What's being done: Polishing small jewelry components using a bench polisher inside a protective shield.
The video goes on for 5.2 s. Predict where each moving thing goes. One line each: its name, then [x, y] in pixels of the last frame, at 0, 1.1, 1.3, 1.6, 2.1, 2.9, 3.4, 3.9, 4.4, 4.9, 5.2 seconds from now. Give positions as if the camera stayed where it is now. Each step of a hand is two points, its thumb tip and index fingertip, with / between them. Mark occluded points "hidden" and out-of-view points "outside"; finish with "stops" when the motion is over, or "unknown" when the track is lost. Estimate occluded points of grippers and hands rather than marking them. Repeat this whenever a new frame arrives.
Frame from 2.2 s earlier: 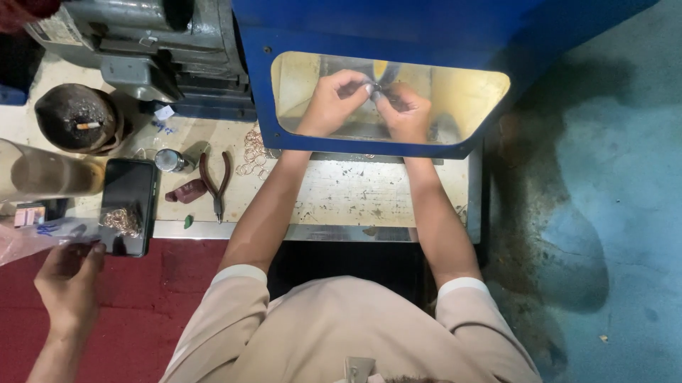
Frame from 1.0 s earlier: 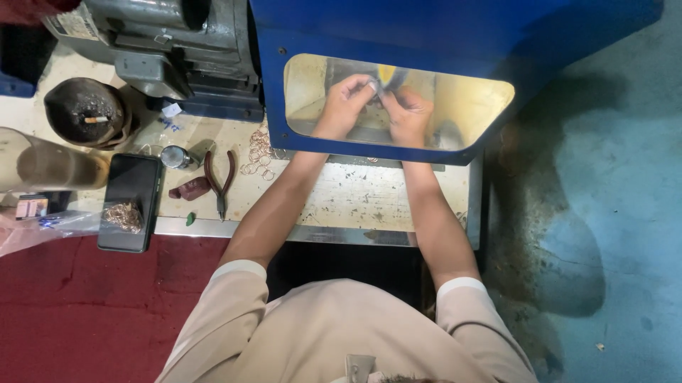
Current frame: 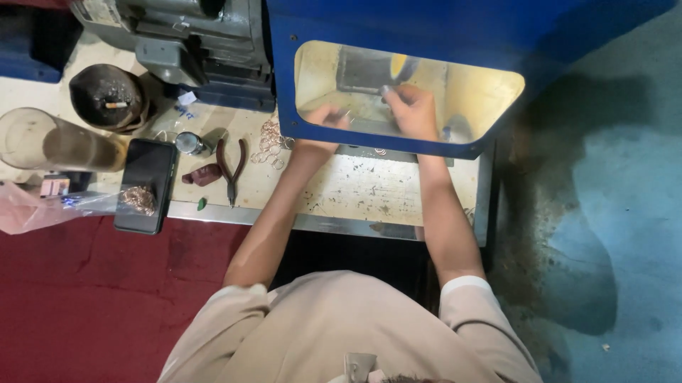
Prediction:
clear plastic bag of small gold parts: [124, 199] [124, 199] [124, 201] [140, 209] [321, 194] [366, 202] stops
left hand: [349, 120]/[346, 115] [96, 203]/[47, 220] [74, 216]/[67, 213] [123, 216]/[114, 213] [321, 175]/[330, 165] [356, 155]/[357, 150] [325, 149]/[326, 138] [326, 137]/[325, 121] [379, 91]/[379, 78] [390, 80]/[392, 76] [390, 79]/[393, 74]
right hand: [384, 88]/[385, 94] [374, 143]/[372, 144] [375, 144]/[373, 139] [376, 143]/[375, 132] [374, 150]/[375, 143] [374, 146]/[373, 141] [371, 140]/[374, 137] [374, 120]/[373, 114] [383, 89]/[388, 80] [390, 87]/[395, 88] [391, 84]/[394, 87]

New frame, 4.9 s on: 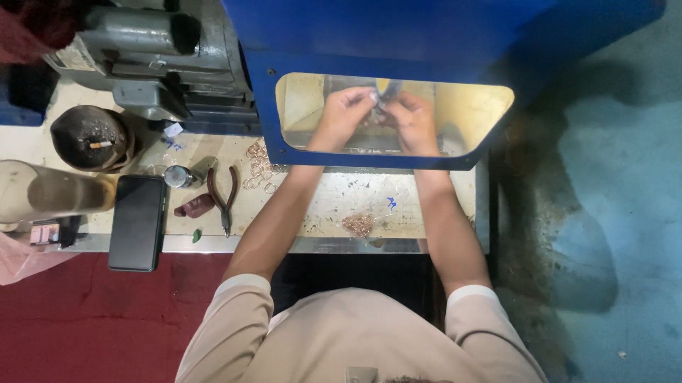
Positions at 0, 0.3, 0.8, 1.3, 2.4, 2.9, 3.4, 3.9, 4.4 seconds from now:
left hand: [377, 96]/[379, 91] [377, 94]/[380, 89] [370, 96]/[374, 95] [373, 94]/[374, 89] [373, 96]/[378, 100] [376, 93]/[379, 89] [378, 97]/[380, 101] [377, 93]/[380, 100] [368, 97]/[369, 104]

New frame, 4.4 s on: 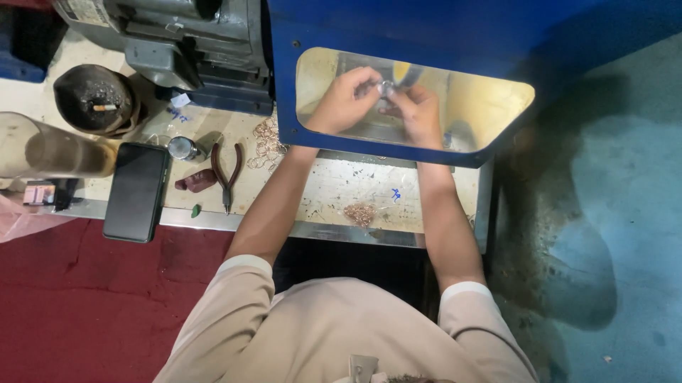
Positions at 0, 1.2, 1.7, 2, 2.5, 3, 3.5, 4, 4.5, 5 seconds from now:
left hand: [381, 88]/[383, 94] [361, 62]/[360, 66] [371, 66]/[371, 60] [375, 71]/[375, 63] [389, 94]/[394, 89] [390, 80]/[393, 75] [390, 84]/[392, 81] [389, 80]/[391, 83] [384, 84]/[389, 88] [391, 81]/[394, 80]
right hand: [387, 89]/[386, 87] [353, 148]/[354, 139] [389, 89]/[416, 66] [388, 88]/[413, 72] [390, 95]/[388, 98] [392, 86]/[392, 87] [396, 88]/[393, 86] [393, 87]/[393, 86] [390, 90]/[389, 92] [392, 87]/[394, 89]

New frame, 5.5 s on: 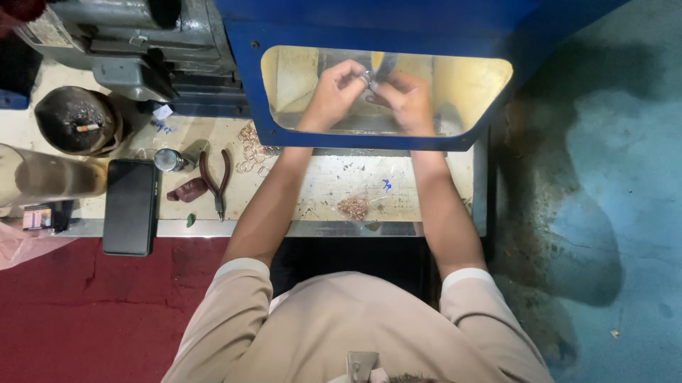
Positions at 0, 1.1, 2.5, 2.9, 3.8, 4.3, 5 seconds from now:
small metal ring: [370, 80] [366, 78] [375, 78] [370, 82] [384, 84] [369, 88] [371, 96]
left hand: [365, 79]/[370, 85] [362, 79]/[368, 81] [375, 74]/[377, 69] [364, 79]/[370, 71] [386, 87]/[392, 83] [365, 91]/[371, 79] [372, 97]/[377, 86]
right hand: [371, 85]/[371, 75] [367, 80]/[369, 77] [376, 77]/[377, 88] [366, 83]/[370, 90] [382, 79]/[387, 90] [378, 93]/[380, 89] [372, 102]/[379, 93]

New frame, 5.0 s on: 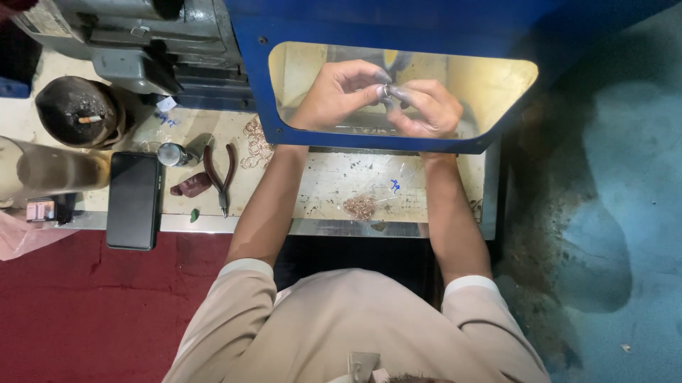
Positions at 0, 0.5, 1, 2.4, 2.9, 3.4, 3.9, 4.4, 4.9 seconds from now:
small metal ring: [385, 91] [382, 74] [381, 66] [385, 70] [379, 73] [390, 75] [381, 76] [385, 79] [384, 72]
left hand: [385, 92]/[391, 80] [380, 73]/[387, 69] [380, 63]/[386, 61] [381, 69]/[389, 64] [373, 71]/[378, 69] [387, 72]/[394, 77] [376, 73]/[380, 66] [377, 79]/[382, 80] [380, 70]/[387, 67]
right hand: [385, 97]/[393, 88] [382, 82]/[384, 71] [383, 70]/[381, 84] [386, 72]/[385, 80] [381, 78]/[379, 74] [392, 72]/[393, 84] [386, 76]/[388, 78] [384, 83]/[382, 83] [387, 75]/[386, 75]

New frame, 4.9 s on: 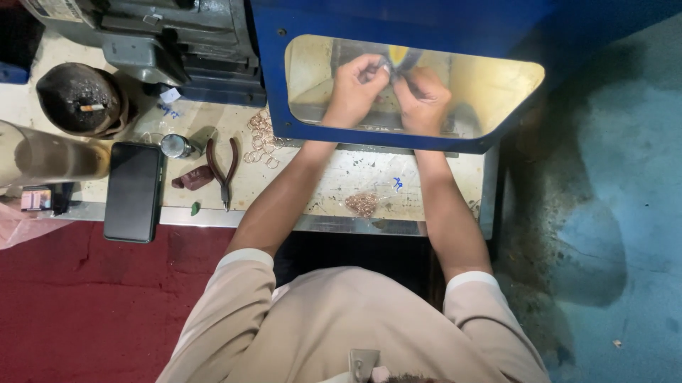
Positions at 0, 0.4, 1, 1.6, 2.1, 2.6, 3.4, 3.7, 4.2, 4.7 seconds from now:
small metal ring: [391, 71] [387, 69] [389, 73] [385, 67] [365, 88] [377, 86] [395, 83] [400, 78] [408, 73] [399, 70]
left hand: [387, 69]/[393, 67] [384, 68]/[389, 70] [385, 73]/[389, 71] [382, 65]/[387, 63] [359, 45]/[362, 45] [337, 29]/[336, 39] [394, 82]/[392, 83] [398, 80]/[398, 77] [393, 71]/[393, 76] [381, 54]/[393, 66]
right hand: [394, 73]/[393, 74] [389, 75]/[389, 72] [390, 76]/[391, 71] [385, 67]/[385, 68] [365, 92]/[362, 92] [376, 139]/[370, 125] [396, 84]/[397, 84] [404, 79]/[405, 81] [415, 70]/[410, 69] [401, 66]/[405, 69]

